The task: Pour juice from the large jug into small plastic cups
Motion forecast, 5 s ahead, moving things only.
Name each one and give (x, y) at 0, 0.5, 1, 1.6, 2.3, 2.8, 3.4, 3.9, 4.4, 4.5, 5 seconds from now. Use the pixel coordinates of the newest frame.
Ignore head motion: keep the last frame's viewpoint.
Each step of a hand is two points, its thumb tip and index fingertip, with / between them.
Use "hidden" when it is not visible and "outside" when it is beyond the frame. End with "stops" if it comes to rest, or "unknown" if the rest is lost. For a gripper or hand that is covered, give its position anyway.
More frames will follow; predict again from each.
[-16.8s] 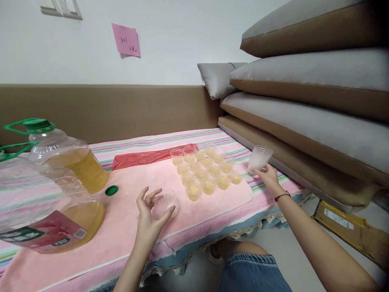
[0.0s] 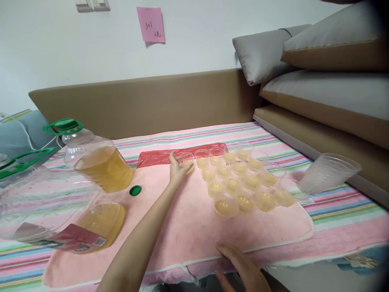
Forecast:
stack of clear plastic cups: (327, 174) (327, 174) (327, 174) (314, 170) outside outside outside (369, 199) (323, 177) (322, 177) (328, 192)
small clear plastic cup: hidden hidden hidden hidden hidden hidden (178, 237) (198, 231) (198, 231) (198, 232) (201, 239)
left hand: (192, 164)/(175, 150) (195, 163)/(176, 152) (213, 243)/(211, 234) (224, 257)/(224, 256) (209, 274)/(220, 246) outside/(205, 239) (162, 249)/(151, 202) (205, 243)/(182, 201) (204, 242)/(183, 203) (204, 244)/(184, 204) (170, 236)/(144, 223)
right hand: (223, 269)/(217, 250) (221, 268)/(215, 249) (233, 261)/(225, 245) (314, 171)/(317, 170) outside outside outside (341, 201)/(361, 202) (306, 178)/(320, 177) (307, 179)/(321, 177) (324, 213)/(371, 200)

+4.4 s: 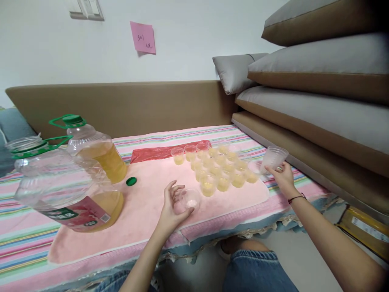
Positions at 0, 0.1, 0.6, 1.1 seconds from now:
left hand: (192, 207)/(176, 183) (193, 209)/(176, 184) (167, 202)/(148, 192) (108, 202)/(30, 214)
right hand: (265, 163)/(274, 162) (265, 164)/(274, 162) (271, 181)/(297, 171) unknown

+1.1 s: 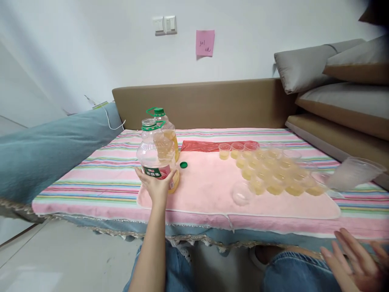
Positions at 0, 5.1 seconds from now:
large open juice jug with pink label: (157, 159) (363, 249)
left hand: (175, 170)/(137, 164) (306, 240)/(295, 207)

